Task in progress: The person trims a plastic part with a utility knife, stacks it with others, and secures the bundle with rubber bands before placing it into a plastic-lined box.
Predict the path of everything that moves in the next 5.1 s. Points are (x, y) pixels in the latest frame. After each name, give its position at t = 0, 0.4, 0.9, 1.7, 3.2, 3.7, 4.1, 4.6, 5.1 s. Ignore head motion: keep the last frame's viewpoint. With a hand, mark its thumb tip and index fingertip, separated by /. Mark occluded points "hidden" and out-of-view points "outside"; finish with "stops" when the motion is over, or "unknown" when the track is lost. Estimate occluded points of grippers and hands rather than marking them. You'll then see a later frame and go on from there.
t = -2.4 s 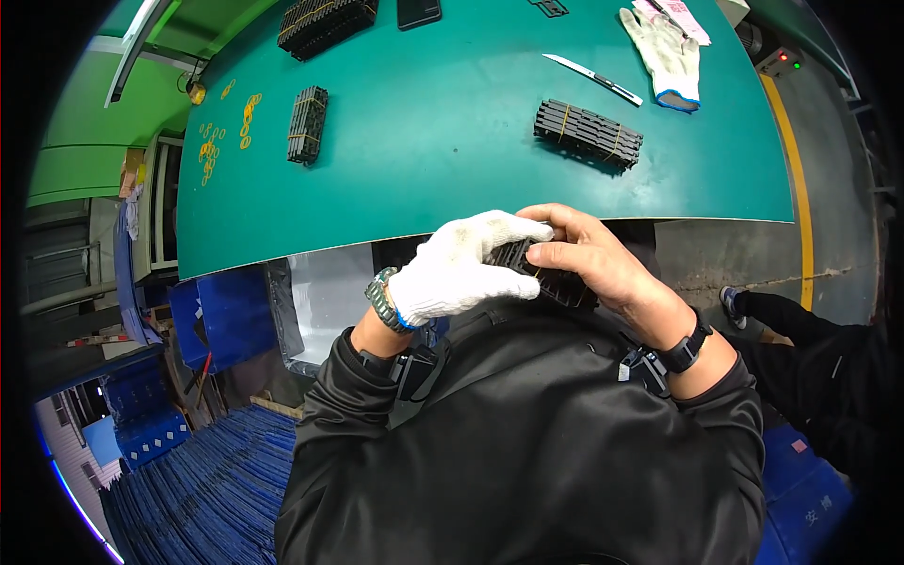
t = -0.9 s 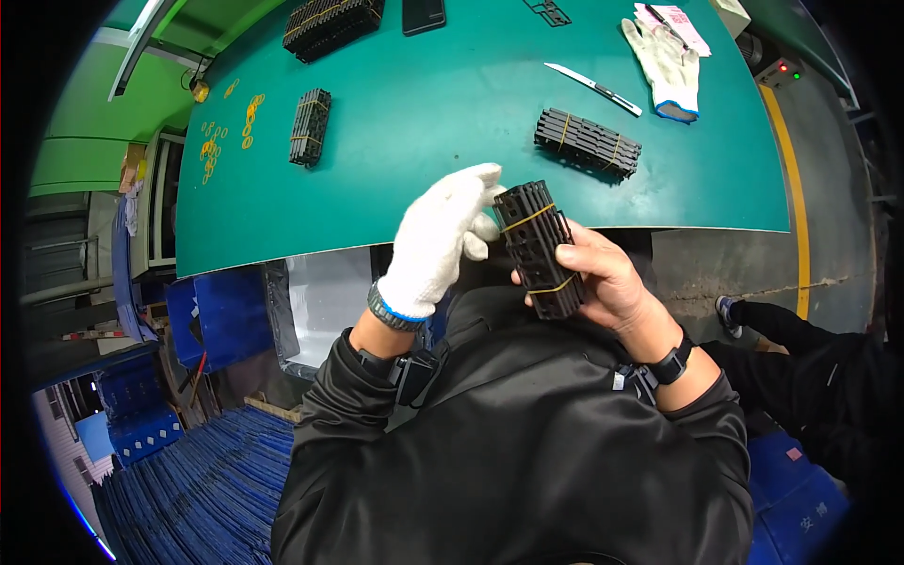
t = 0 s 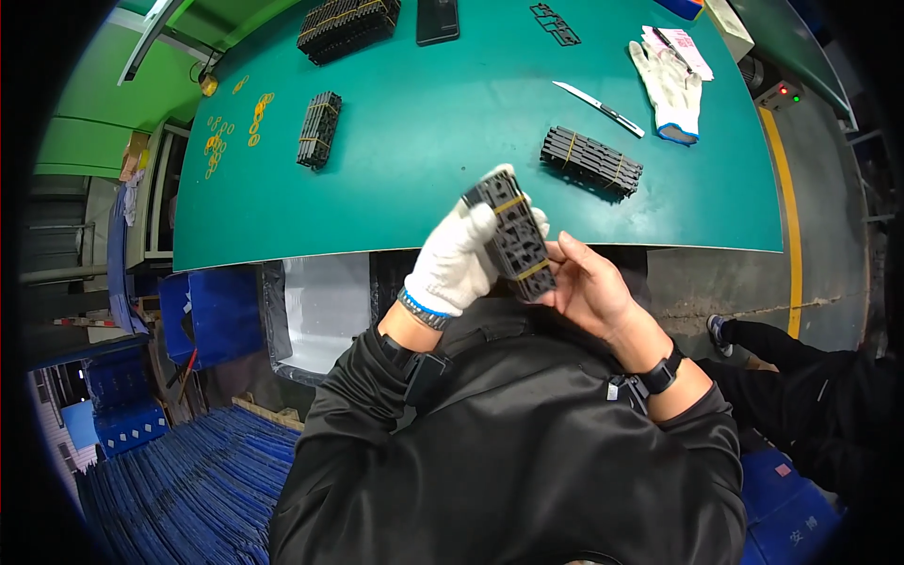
rubber-banded bundle of black plastic parts: (511, 236) (474, 196) (487, 196) (497, 216) (509, 236) (482, 207) (488, 214) stops
left hand: (488, 210)/(513, 176) (414, 144)/(474, 138) (427, 138)/(490, 132) (444, 148)/(507, 154) (481, 167)/(525, 184) (443, 151)/(491, 145) (459, 154)/(498, 155) (487, 158)/(513, 174) (474, 157)/(512, 169)
right hand: (565, 237)/(528, 244) (516, 561)/outside outside (523, 157)/(532, 133) (513, 185)/(519, 158) (532, 244)/(531, 211) (512, 255)/(521, 215) stops

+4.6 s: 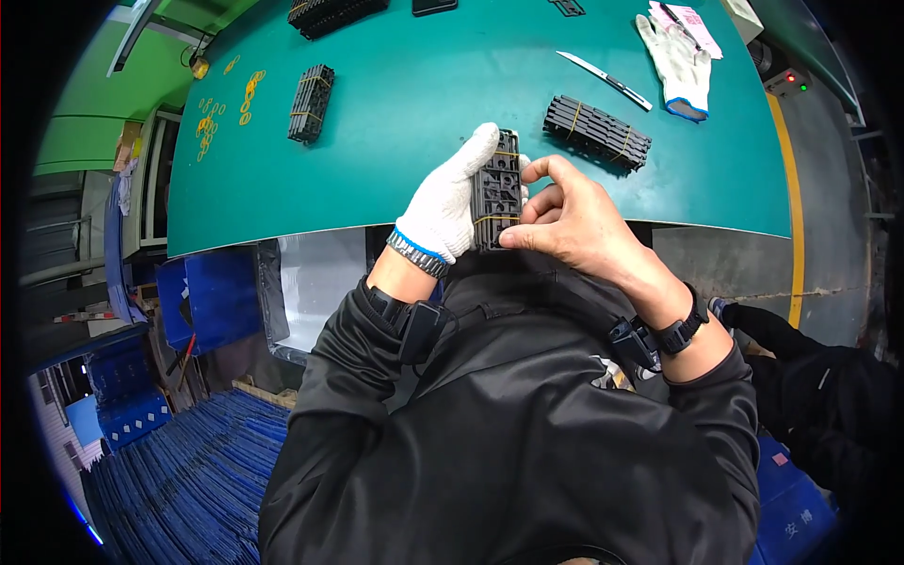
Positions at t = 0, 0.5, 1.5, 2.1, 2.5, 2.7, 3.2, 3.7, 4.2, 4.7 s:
rubber-banded bundle of black plastic parts: (496, 192) (493, 190) (510, 179) (493, 174) (509, 199) (508, 204) (510, 212) (509, 221) (519, 222) (522, 223)
left hand: (485, 128)/(513, 145) (472, 128)/(512, 140) (460, 131)/(504, 124) (452, 160)/(442, 127) (491, 223)/(467, 165) (492, 237)/(470, 170) (489, 233)/(473, 165) (490, 242)/(487, 174) (497, 240)/(500, 179) (501, 237)/(502, 179)
right hand: (508, 238)/(526, 186) (511, 236)/(520, 183) (503, 210)/(529, 162) (532, 207)/(551, 152) (556, 207)/(556, 164) (555, 212)/(553, 165) (537, 249)/(543, 190) (519, 247)/(537, 187) (513, 246)/(527, 196) (518, 241)/(534, 202)

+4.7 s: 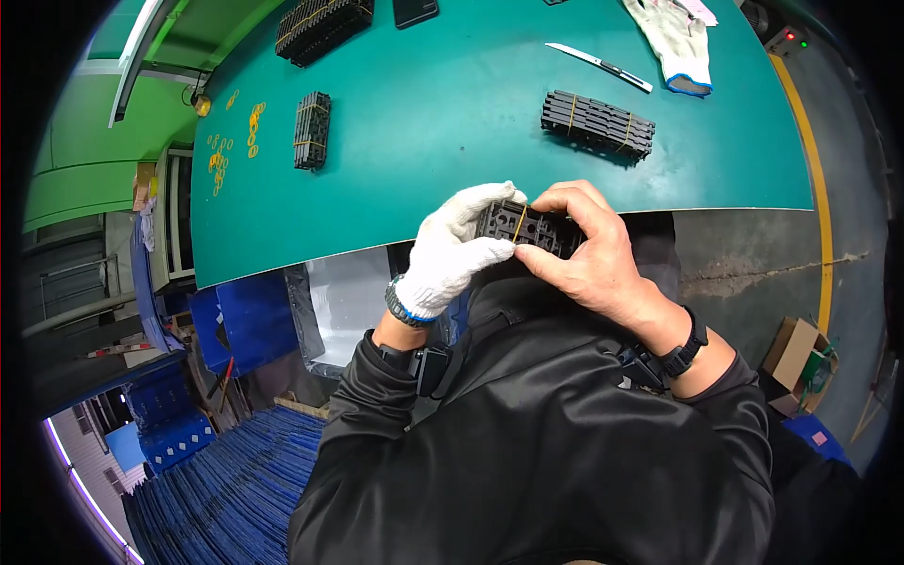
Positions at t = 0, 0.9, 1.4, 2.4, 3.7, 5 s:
rubber-banded bundle of black plastic parts: (530, 229) (526, 236) (523, 234) (538, 272) (558, 287) (561, 293)
left hand: (510, 246)/(505, 186) (512, 261)/(513, 198) (501, 254)/(502, 194) (523, 279)/(531, 223) (537, 292)/(557, 237) (538, 299)/(562, 244)
right hand: (528, 248)/(539, 207) (530, 259)/(550, 220) (525, 254)/(547, 218) (534, 236)/(542, 249) (539, 259)/(541, 231) (544, 266)/(540, 235)

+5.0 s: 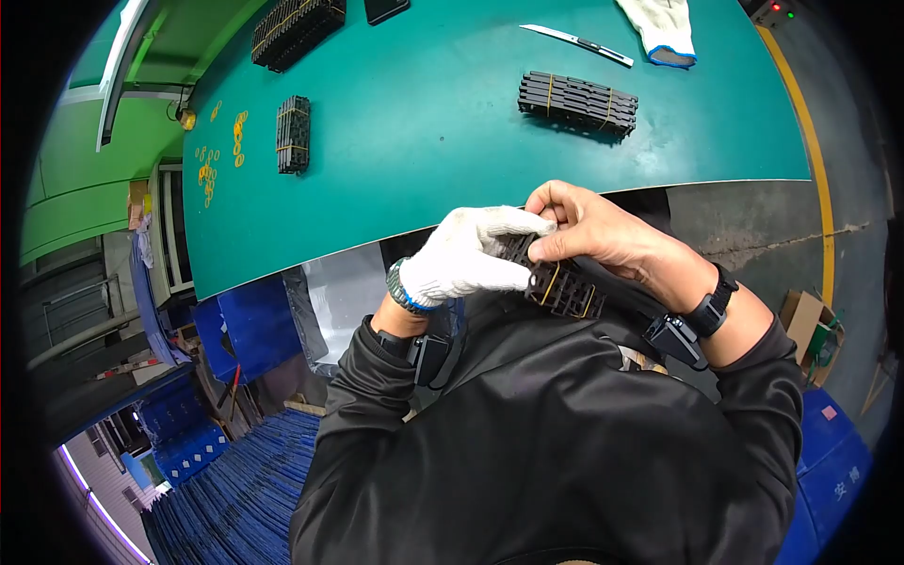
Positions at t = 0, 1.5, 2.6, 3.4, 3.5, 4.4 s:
rubber-banded bundle of black plastic parts: (551, 278) (543, 223) (542, 204) (554, 206) (553, 204) (557, 226)
left hand: (528, 286)/(549, 228) (518, 246)/(527, 186) (525, 233)/(515, 165) (560, 236)/(547, 183) (556, 230)/(546, 179) (552, 252)/(549, 196)
right hand: (531, 253)/(527, 220) (541, 253)/(547, 200) (581, 226)/(583, 167) (578, 217)/(571, 178) (580, 218)/(573, 179) (597, 238)/(581, 192)

